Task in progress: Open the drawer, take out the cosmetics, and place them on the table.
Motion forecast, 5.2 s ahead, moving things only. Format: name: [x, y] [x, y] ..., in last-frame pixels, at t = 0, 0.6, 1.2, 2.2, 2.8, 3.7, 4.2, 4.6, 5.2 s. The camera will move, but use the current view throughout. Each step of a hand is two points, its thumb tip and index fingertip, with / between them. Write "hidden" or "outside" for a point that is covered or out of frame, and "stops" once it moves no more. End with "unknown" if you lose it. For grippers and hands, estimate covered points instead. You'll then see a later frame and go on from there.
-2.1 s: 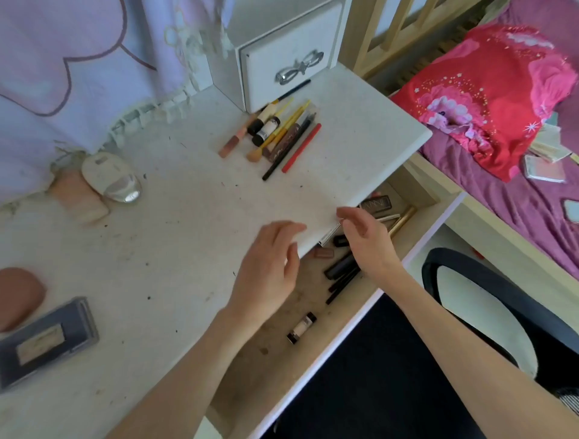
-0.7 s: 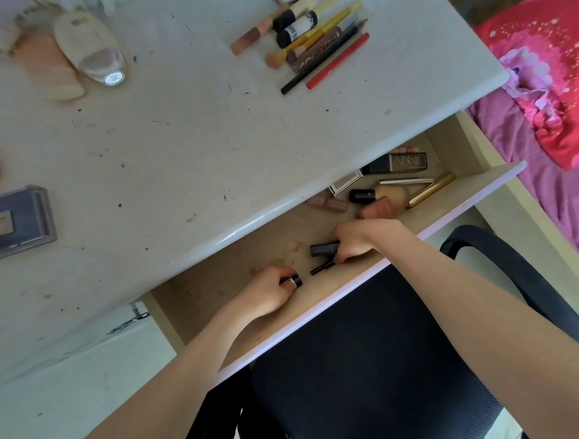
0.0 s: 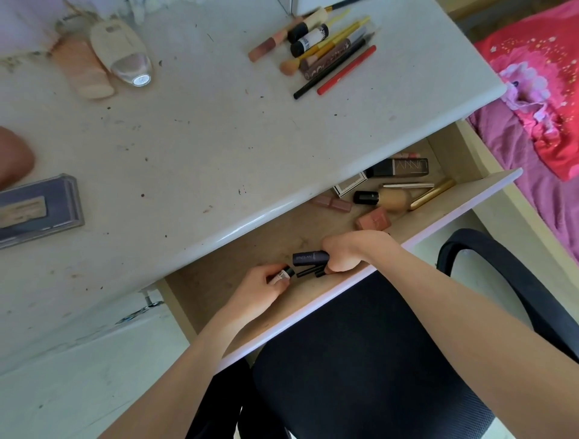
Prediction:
small white tube with black cap: [280, 275] [270, 256] [257, 66] [279, 45] stops
bunch of black makeup pencils and navy tube: [317, 262] [342, 207] [356, 100] [362, 83] [358, 86] [349, 82] stops
pink lip gloss tube: [332, 203] [332, 203] [332, 203] [332, 203] [332, 203] [332, 203] [332, 203] [332, 203] [335, 215]
left hand: [289, 275]/[295, 262] [280, 252]/[280, 246] [252, 65]/[246, 62] [279, 91]/[274, 65] [277, 88]/[273, 58] [280, 87]/[268, 47] [341, 238]/[358, 227] [322, 227]/[348, 195] [325, 229]/[345, 207]
right hand: [325, 267]/[322, 260] [318, 202]/[316, 206] [348, 88]/[350, 85] [363, 92]/[362, 92] [349, 95]/[374, 81] [345, 116]/[373, 90] [396, 215]/[390, 204] [388, 205]/[384, 191] [379, 205]/[383, 192]

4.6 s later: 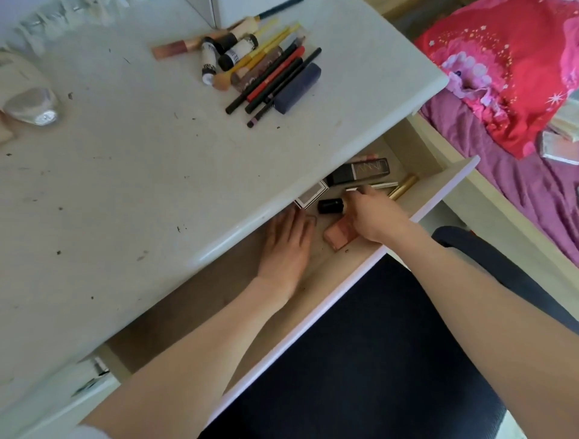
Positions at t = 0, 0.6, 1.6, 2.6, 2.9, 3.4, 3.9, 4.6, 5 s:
pink lip gloss tube: [306, 220] [299, 232] [231, 123] stops
beige foundation bottle with round black cap: [342, 205] [340, 214] [329, 149] outside outside outside stops
left hand: [286, 248]/[309, 208] [291, 249]/[309, 221] [227, 136]/[216, 123] outside outside outside outside [292, 268]/[296, 238] [295, 233]/[307, 195]
right hand: [352, 213]/[347, 198] [344, 213]/[347, 199] [313, 165]/[323, 138] outside outside outside outside [348, 222]/[344, 205] [363, 197]/[362, 159]

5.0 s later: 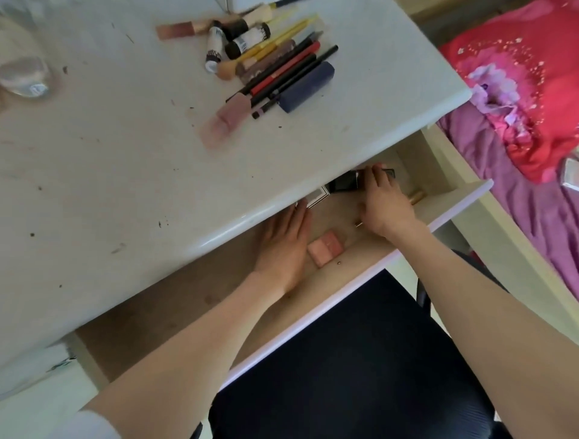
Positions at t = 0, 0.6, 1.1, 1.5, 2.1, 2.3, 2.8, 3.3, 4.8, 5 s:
square foundation bottle with square black cap: [360, 180] [354, 213] [339, 235] [237, 236] outside outside outside outside outside outside
square silver compact: [316, 196] [309, 222] [285, 253] [196, 314] outside outside outside outside outside outside
left hand: [289, 237]/[306, 199] [288, 267]/[301, 235] [286, 271]/[288, 242] [188, 337]/[209, 286] outside outside outside outside outside outside
right hand: [365, 208]/[369, 168] [364, 215]/[351, 187] [340, 247]/[327, 222] [242, 229]/[252, 205] outside outside outside outside outside outside

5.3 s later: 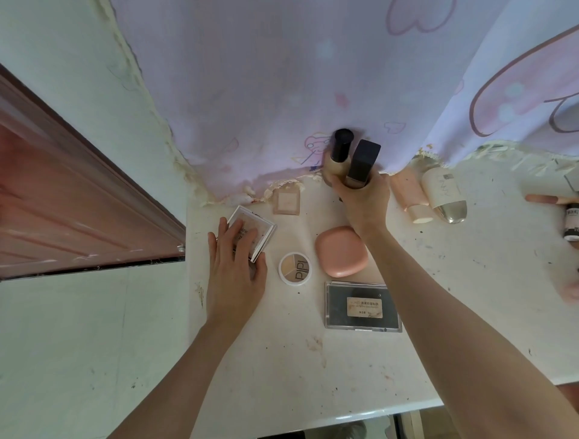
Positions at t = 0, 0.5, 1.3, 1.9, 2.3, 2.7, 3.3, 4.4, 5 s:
beige foundation bottle with round black cap: [337, 158] [390, 165] stops
square foundation bottle with square black cap: [360, 168] [412, 181] [409, 187] stops
small pink blush case: [572, 397] [572, 397] [572, 397] [572, 397] [572, 397] [575, 400] [575, 417] [518, 326] [517, 322]
left hand: [259, 251]/[254, 230] [259, 250]/[257, 228] [290, 277]/[271, 232] outside [577, 404]/[576, 375] [577, 399]/[570, 382] [574, 412]/outside [524, 321]/[505, 302] [520, 319]/[505, 300]
right hand: [324, 171]/[345, 180] [376, 182]/[390, 189] [433, 280]/[451, 256] outside outside outside outside outside outside

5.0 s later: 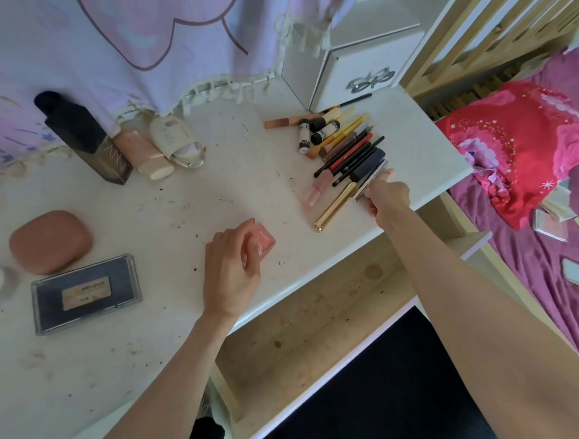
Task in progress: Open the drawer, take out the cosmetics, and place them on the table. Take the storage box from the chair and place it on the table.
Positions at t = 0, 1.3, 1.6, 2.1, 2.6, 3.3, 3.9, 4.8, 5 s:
wooden desk drawer with lilac front: [344, 321] [344, 321] [344, 321] [344, 321] [344, 321] [381, 304] [370, 263] [359, 283] [359, 283]
small pink blush case: [259, 241] [165, 295] outside outside outside stops
left hand: [252, 237]/[251, 225] [159, 279]/[159, 272] outside outside [205, 402]/[204, 366] [288, 405]/[299, 366] [257, 349]/[241, 304] outside/[7, 417] unknown
right hand: [383, 176]/[371, 190] [270, 287]/[286, 252] [208, 323]/[241, 275] [208, 327]/[238, 278] [326, 348]/[339, 318] [372, 329]/[360, 319] [361, 278]/[339, 279] outside/[165, 335] unknown

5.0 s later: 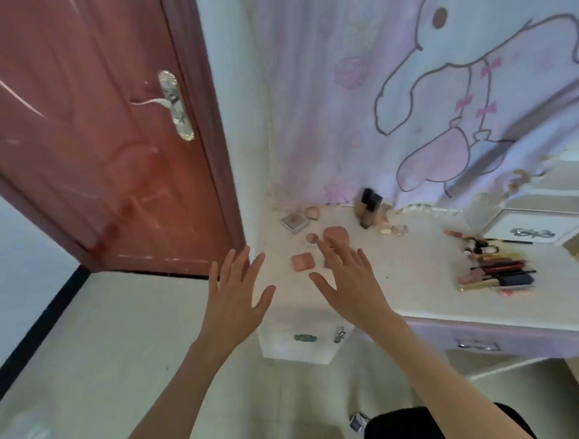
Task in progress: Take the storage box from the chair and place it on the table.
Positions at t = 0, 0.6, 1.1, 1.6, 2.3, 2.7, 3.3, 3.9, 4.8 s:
left hand: [271, 284]/[261, 258] outside unknown
right hand: [311, 269]/[319, 241] outside unknown

